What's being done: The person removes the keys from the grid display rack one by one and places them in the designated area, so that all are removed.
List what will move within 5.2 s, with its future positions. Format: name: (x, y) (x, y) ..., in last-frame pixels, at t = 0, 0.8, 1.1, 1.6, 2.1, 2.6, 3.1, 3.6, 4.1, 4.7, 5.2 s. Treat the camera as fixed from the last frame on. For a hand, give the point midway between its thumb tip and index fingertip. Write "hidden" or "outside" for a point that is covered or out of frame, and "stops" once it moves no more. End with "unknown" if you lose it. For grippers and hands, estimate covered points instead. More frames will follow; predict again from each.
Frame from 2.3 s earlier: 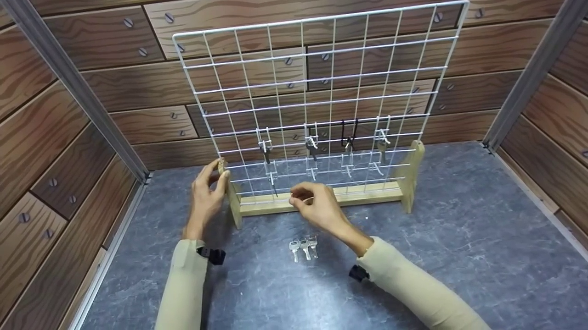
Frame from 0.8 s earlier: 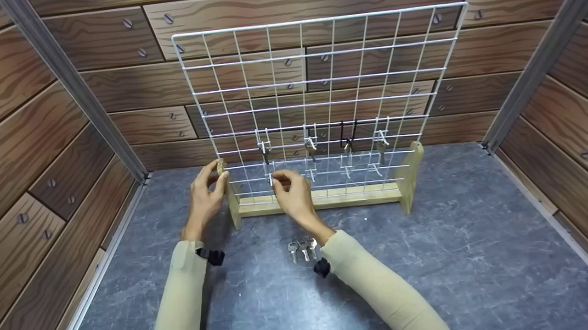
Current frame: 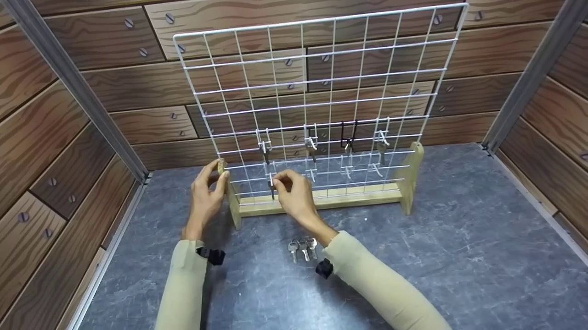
silver key with ring: (272, 188) (273, 191) (273, 193) (276, 197) (282, 202) (293, 207) (302, 216) (309, 220) (314, 229) (319, 235) (322, 240)
right hand: (283, 185) (285, 188) (286, 188) (288, 190) (295, 195) (307, 201) (314, 209) (320, 213) (325, 221) (330, 229) (331, 233)

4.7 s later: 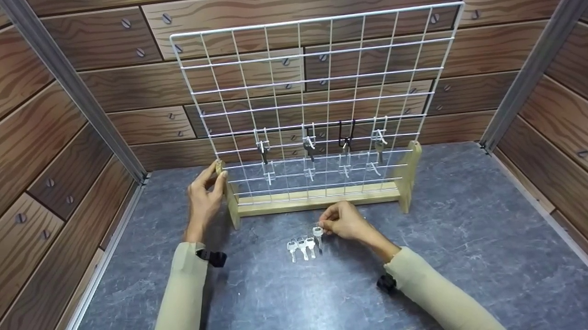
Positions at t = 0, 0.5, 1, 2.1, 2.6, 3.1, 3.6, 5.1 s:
right hand: (328, 228) (330, 232) (330, 235) (331, 225) (335, 218) (342, 206) (360, 187) (392, 147)

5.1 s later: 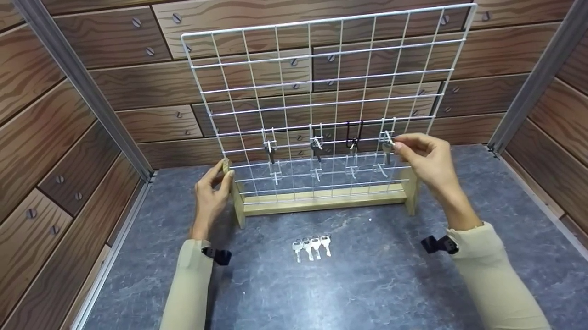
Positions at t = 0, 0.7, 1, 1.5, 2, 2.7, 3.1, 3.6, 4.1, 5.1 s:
silver key with ring: (387, 150) (387, 151) (387, 151) (388, 151) (392, 154) (392, 159) (391, 163) (379, 174) (368, 188) (349, 206)
right hand: (400, 148) (398, 146) (398, 146) (399, 146) (402, 149) (403, 151) (400, 155) (390, 167) (378, 180) (358, 200)

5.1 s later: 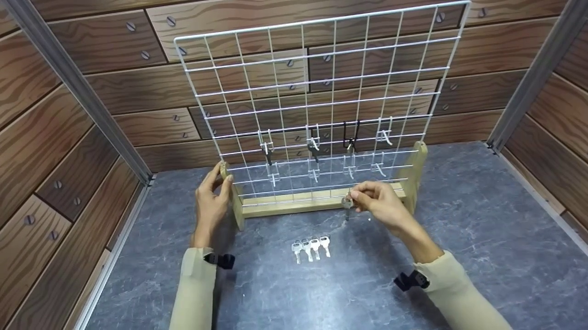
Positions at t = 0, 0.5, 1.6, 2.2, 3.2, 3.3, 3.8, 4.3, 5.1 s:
silver key with ring: (347, 206) (341, 215) (335, 240) stops
right hand: (356, 200) (350, 209) (344, 232) (344, 233) (347, 235) (347, 234) (350, 218) (360, 192) (363, 154)

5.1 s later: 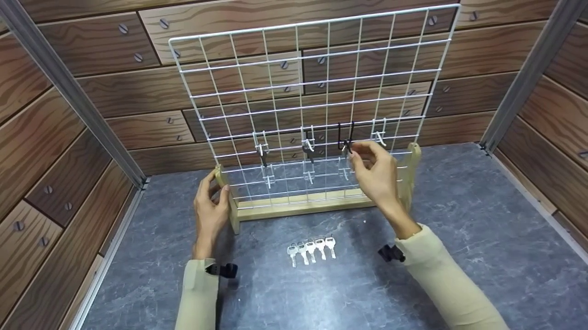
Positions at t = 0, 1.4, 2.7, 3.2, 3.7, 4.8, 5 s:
round-headed silver key with ring: (346, 152) (350, 155) (354, 168) (351, 179) (348, 190) (342, 222) (341, 225)
right hand: (358, 155) (357, 154) (363, 167) (362, 174) (359, 184) (352, 216) (352, 219)

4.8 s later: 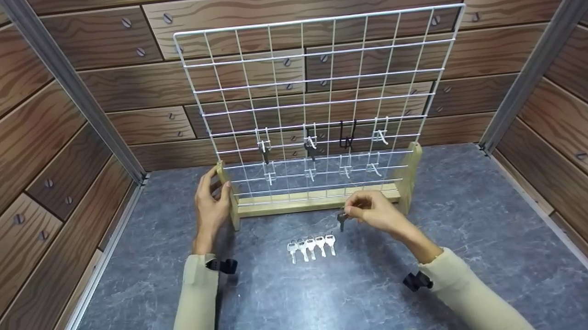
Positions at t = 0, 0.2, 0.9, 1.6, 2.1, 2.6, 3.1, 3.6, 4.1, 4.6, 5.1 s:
round-headed silver key with ring: (342, 220) (341, 223) (340, 235) (342, 241) stops
right hand: (353, 214) (353, 217) (351, 228) (351, 234) (351, 234) (349, 234) (349, 234) (348, 234) (350, 233) (349, 234) (347, 221)

